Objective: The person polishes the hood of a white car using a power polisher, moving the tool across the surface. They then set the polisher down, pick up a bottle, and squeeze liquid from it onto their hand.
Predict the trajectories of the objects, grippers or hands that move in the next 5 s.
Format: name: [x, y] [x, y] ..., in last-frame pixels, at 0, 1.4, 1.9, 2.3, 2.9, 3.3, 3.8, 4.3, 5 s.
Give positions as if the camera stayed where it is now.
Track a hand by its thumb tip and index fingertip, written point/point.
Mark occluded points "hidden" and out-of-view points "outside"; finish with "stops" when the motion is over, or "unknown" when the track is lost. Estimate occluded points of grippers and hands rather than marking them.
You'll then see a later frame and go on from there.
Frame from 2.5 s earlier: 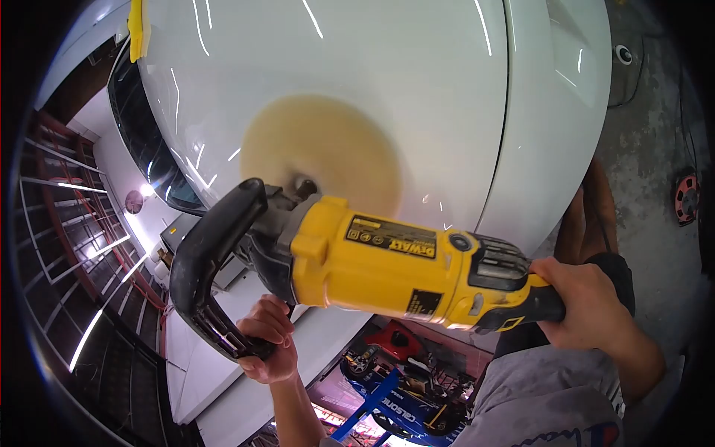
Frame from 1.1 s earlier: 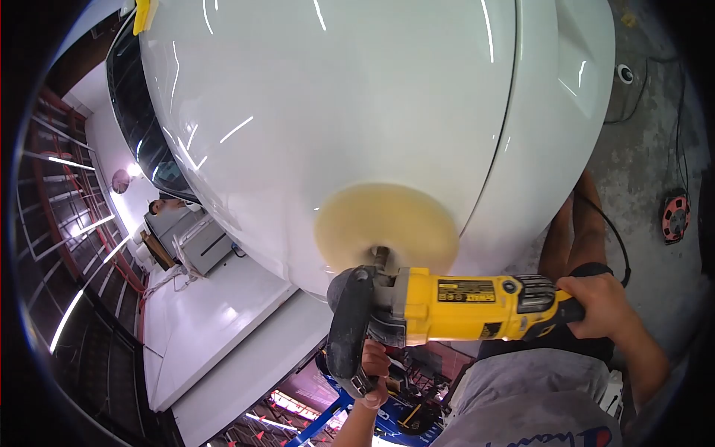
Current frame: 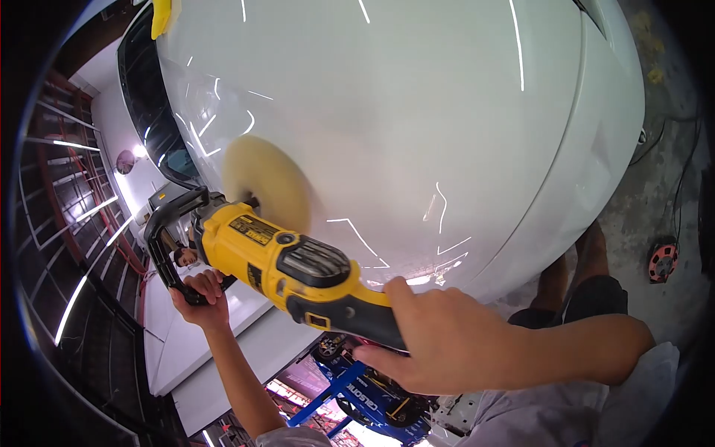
yellow and black power polisher: [251, 251] [257, 257] [257, 255] [343, 303] [422, 331] [403, 344] [425, 332] [430, 340] [458, 342]
left hand: [167, 290]/[203, 296] [172, 274]/[199, 277] [179, 279]/[205, 283] [240, 341]/[264, 328] [351, 384]/[350, 366] [337, 394]/[343, 362] [346, 374]/[352, 364] [377, 374]/[382, 367] [398, 377]/[398, 376]
right hand: [378, 343]/[412, 314] [351, 341]/[378, 322] [351, 327]/[379, 307] [448, 379]/[465, 344] [497, 384]/[510, 350] [471, 384]/[481, 356] [493, 380]/[506, 356] [503, 375]/[512, 343] [520, 374]/[527, 347]

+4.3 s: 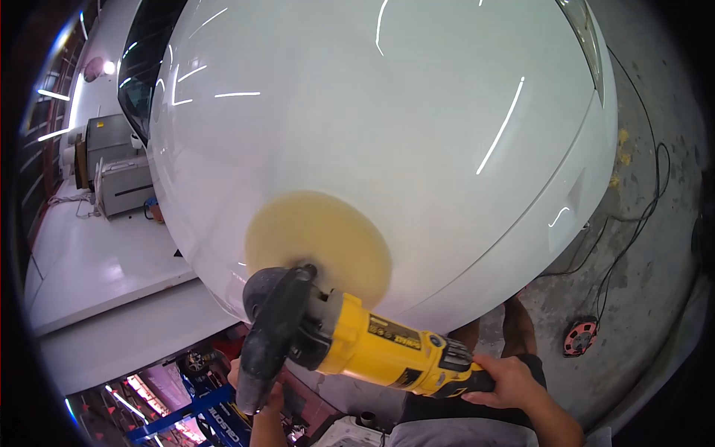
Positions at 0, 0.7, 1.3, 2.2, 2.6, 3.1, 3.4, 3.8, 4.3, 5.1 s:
yellow and black power polisher: [360, 342] [410, 343] [409, 335] [344, 300] [357, 209] [386, 232] [296, 120] [323, 132] [376, 254] [319, 312]
left hand: [273, 382]/[279, 375] [318, 384]/[312, 386] [312, 382]/[295, 376] [228, 319]/[227, 310] [174, 169]/[171, 194] [204, 231]/[203, 240] [135, 126]/[136, 145] [144, 97]/[139, 122] [190, 156]/[178, 180] [184, 278]/[181, 283]
right hand: [462, 400]/[471, 359] [486, 397]/[492, 362] [458, 388]/[472, 373] [457, 410]/[464, 358] [476, 400]/[482, 327] [492, 395]/[503, 339] [466, 359]/[460, 293] [466, 367]/[465, 299] [424, 406]/[436, 361] [393, 421]/[404, 386]

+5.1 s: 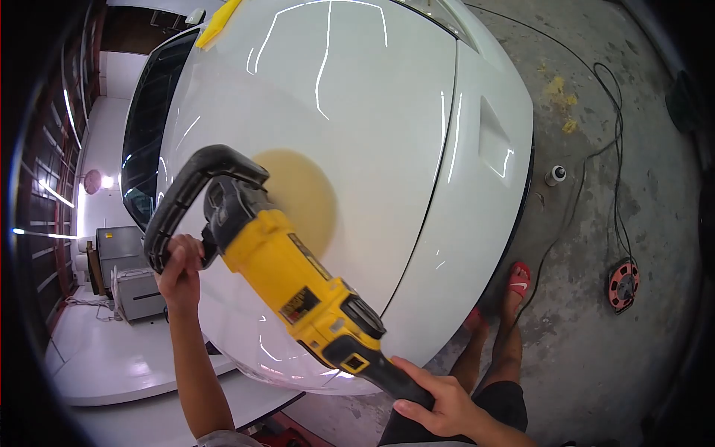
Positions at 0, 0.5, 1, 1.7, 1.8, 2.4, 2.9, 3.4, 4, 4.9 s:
yellow and black power polisher: [277, 266] [258, 156] [379, 238] [347, 341] [335, 336] [262, 242] [399, 347] [435, 305] [407, 374] [415, 347]
left hand: [179, 252]/[178, 268] [133, 153]/[162, 167] [228, 253]/[240, 215] [254, 383]/[255, 360] [233, 370]/[235, 337] [136, 224]/[168, 237] [308, 390]/[294, 351] [363, 355]/[327, 326] [349, 424]/[330, 410] [308, 413]/[289, 399]
right hand: [399, 404]/[400, 358] [399, 324]/[390, 270] [481, 378]/[479, 341] [449, 412]/[450, 383] [440, 412]/[441, 379] [375, 374]/[380, 331] [477, 409]/[477, 382] [497, 383]/[497, 358] [486, 408]/[488, 390] [505, 386]/[512, 379]

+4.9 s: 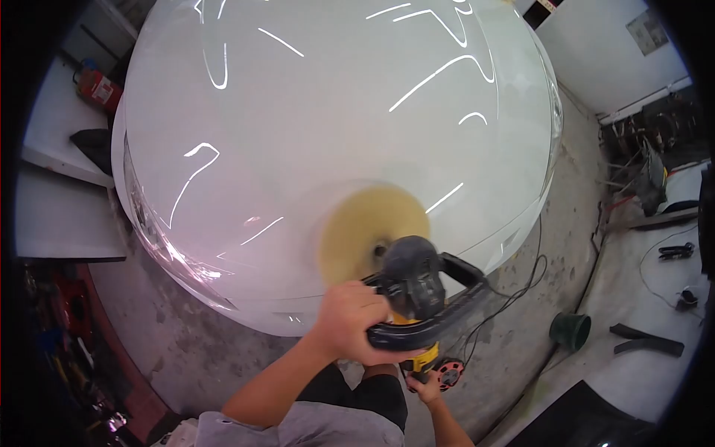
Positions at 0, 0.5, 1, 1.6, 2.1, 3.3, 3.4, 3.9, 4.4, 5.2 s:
yellow and black power polisher: [416, 318] [459, 282] [443, 305] [484, 284] [515, 194] [437, 318] [424, 316] [404, 309] [468, 303] [395, 323]
left hand: [413, 344]/[375, 327] [474, 285]/[432, 270] [454, 333]/[416, 317] [510, 302]/[487, 288] [559, 157]/[515, 147] [462, 334]/[426, 313] [439, 338]/[403, 314] [398, 336]/[363, 320] [508, 300]/[469, 280] [375, 355]/[347, 336]
right hand: [407, 378]/[410, 376] [449, 357]/[448, 360] [433, 362]/[436, 360] [469, 343]/[474, 342] [489, 302]/[491, 308] [406, 378]/[410, 375] [401, 375]/[405, 372] [396, 367]/[401, 364] [424, 372]/[427, 369] [396, 375]/[401, 368]

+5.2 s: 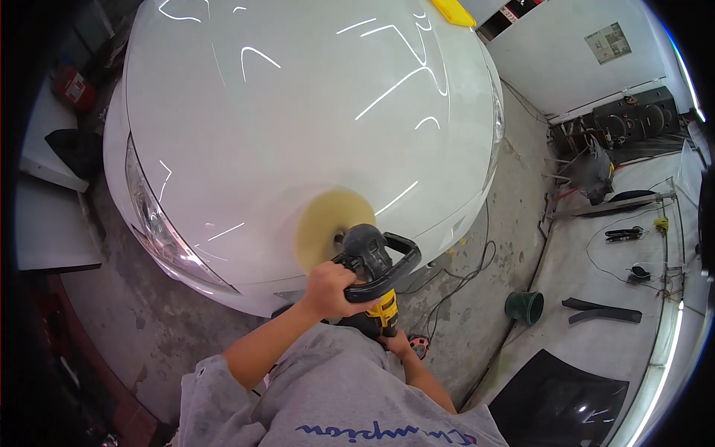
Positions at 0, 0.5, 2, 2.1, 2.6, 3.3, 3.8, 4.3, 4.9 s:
yellow and black power polisher: [375, 288] [383, 245] [320, 147] [337, 148] [411, 175] [370, 219] [329, 164] [350, 273] [294, 187]
left hand: [375, 299]/[354, 288] [375, 251]/[349, 243] [272, 90]/[262, 106] [294, 90]/[284, 105] [412, 135]/[392, 133] [350, 201]/[325, 197] [289, 112]/[277, 122] [328, 279]/[303, 272] [227, 135]/[221, 147]
right hand: [377, 338]/[379, 333] [389, 314]/[394, 311] [349, 263]/[360, 249] [358, 265]/[367, 256] [404, 278]/[409, 281] [378, 309]/[384, 311] [349, 272]/[360, 271] [369, 338]/[373, 331] [331, 290]/[334, 283]

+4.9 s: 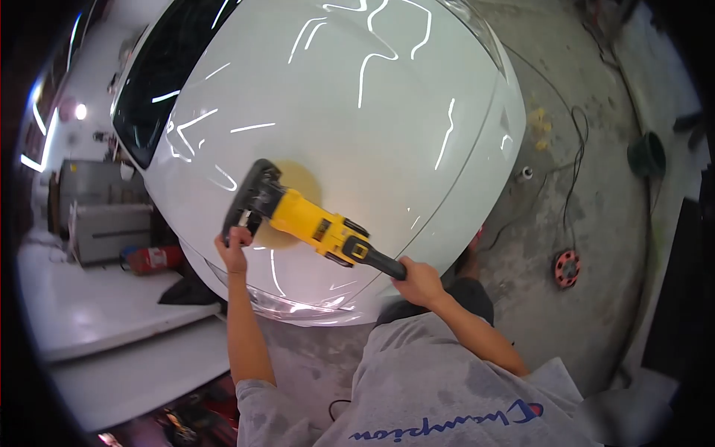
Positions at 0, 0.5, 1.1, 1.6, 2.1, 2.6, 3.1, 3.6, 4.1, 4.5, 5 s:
yellow and black power polisher: [302, 220] [295, 208] [449, 214] [446, 201] [431, 167] [310, 186] [250, 155] [261, 97] [289, 56] [315, 42] [310, 49]
left hand: [233, 227]/[240, 234] [214, 210]/[225, 227] [425, 218]/[402, 214] [425, 190]/[402, 193] [390, 150]/[377, 156] [248, 183]/[254, 191] [173, 190]/[195, 201] [166, 127]/[189, 143] [188, 66]/[205, 87] [207, 39]/[224, 61] [204, 48]/[223, 69]
right hand: [394, 276]/[397, 267] [388, 271]/[389, 263] [480, 289]/[484, 280] [486, 282]/[492, 282] [492, 251]/[499, 249] [425, 264]/[426, 242] [382, 217]/[352, 178] [370, 135]/[352, 123] [393, 107]/[372, 98] [417, 113]/[399, 96] [408, 134]/[393, 115]

